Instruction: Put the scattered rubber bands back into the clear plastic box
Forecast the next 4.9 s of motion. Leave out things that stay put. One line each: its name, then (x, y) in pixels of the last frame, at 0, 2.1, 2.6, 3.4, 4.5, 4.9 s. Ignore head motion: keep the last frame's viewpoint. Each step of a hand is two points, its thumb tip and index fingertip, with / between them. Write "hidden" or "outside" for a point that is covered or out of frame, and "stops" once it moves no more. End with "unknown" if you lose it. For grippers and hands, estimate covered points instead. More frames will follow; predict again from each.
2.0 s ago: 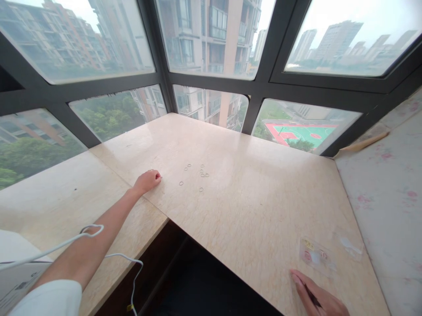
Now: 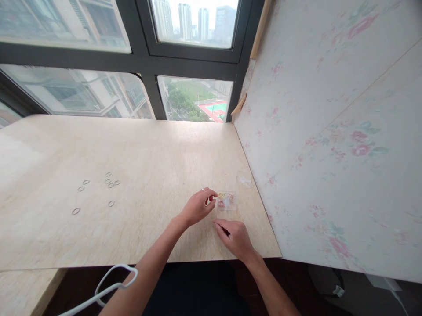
dark rubber band: (76, 211) (96, 201) (169, 190) hidden hidden hidden
left hand: (214, 201)/(217, 199) (171, 216)/(174, 221) (168, 214)/(177, 211) (168, 214)/(176, 213) (107, 205)/(111, 203) (107, 204)/(108, 206)
right hand: (217, 225)/(212, 226) (101, 200)/(101, 200) (169, 192)/(171, 190) (227, 204)/(226, 204) (226, 229)/(227, 226) (225, 229)/(226, 227)

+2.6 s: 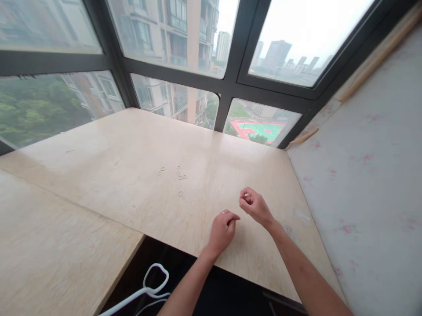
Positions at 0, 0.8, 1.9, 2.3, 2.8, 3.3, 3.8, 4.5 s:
green rubber band: (180, 194) (180, 194) (179, 192) (179, 192) (195, 192) (282, 223) hidden hidden
left hand: (232, 220)/(241, 221) (232, 221)/(240, 222) (181, 193)/(181, 191) (180, 192)/(179, 194) (196, 194)/(194, 195) (280, 223)/(281, 225) (291, 232)/(293, 233) (248, 230)/(250, 231)
right hand: (240, 201)/(242, 200) (292, 233)/(288, 232) (289, 260)/(285, 257) (291, 260)/(285, 257) (291, 259)/(285, 256) (294, 256)/(287, 253) (296, 257)/(288, 255) (283, 249)/(276, 247)

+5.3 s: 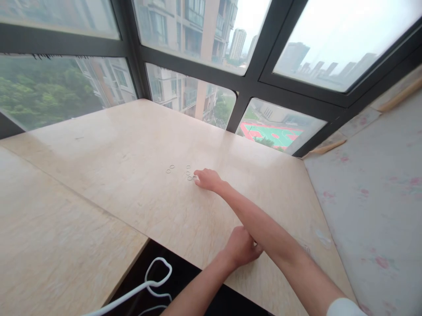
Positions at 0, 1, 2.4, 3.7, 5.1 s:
green rubber band: (194, 177) (222, 187) (317, 256) hidden hidden
green rubber band: (189, 178) (189, 178) (189, 178) (189, 177) (221, 189)
left hand: (260, 244)/(260, 247) (258, 237)/(263, 238) (262, 235)/(263, 238) (187, 180)/(189, 177) (224, 191)/(220, 191)
right hand: (197, 180)/(196, 177) (223, 187)/(223, 189) (326, 261)/(315, 259) (315, 290)/(305, 284) (315, 289)/(307, 284)

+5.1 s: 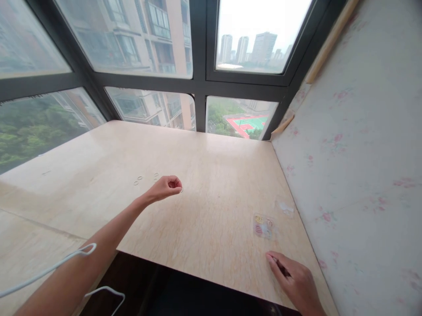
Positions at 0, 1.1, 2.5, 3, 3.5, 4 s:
green rubber band: (181, 189) (265, 220) hidden hidden hidden hidden
green rubber band: (156, 180) (156, 180) (156, 180) (161, 183) (167, 186) (223, 191)
left hand: (181, 190)/(179, 191) (255, 220)/(252, 221) (224, 222)/(215, 231) (222, 227)/(213, 229) (220, 223)/(212, 228) (220, 218)/(212, 227)
right hand: (271, 259)/(268, 256) (277, 257)/(270, 257) (181, 181)/(174, 186) (156, 184)/(154, 182) (169, 186)/(168, 187) (220, 189)/(223, 192)

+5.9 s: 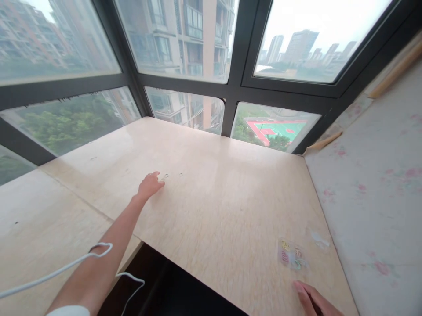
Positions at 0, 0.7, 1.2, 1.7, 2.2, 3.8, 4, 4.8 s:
green rubber band: hidden (162, 181) (198, 189) (290, 239) hidden hidden hidden hidden
green rubber band: (181, 175) (181, 175) (181, 175) (181, 175) (181, 175) (182, 177) (187, 181) (267, 217)
left hand: (163, 181)/(162, 174) (160, 183)/(159, 184) (201, 189)/(198, 188) (289, 239)/(290, 241) (302, 255)/(311, 259) unknown

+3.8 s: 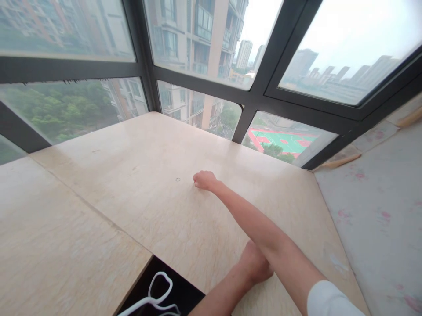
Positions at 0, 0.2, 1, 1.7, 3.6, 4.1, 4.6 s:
green rubber band: (194, 182) (199, 187) (294, 237) (332, 285) hidden hidden hidden
dark rubber band: (177, 179) (177, 179) (177, 179) (177, 179) (176, 179) (180, 185) (226, 195)
right hand: (194, 185)/(196, 182) (199, 191)/(201, 188) (296, 241)/(294, 242) (340, 291)/(335, 294) unknown

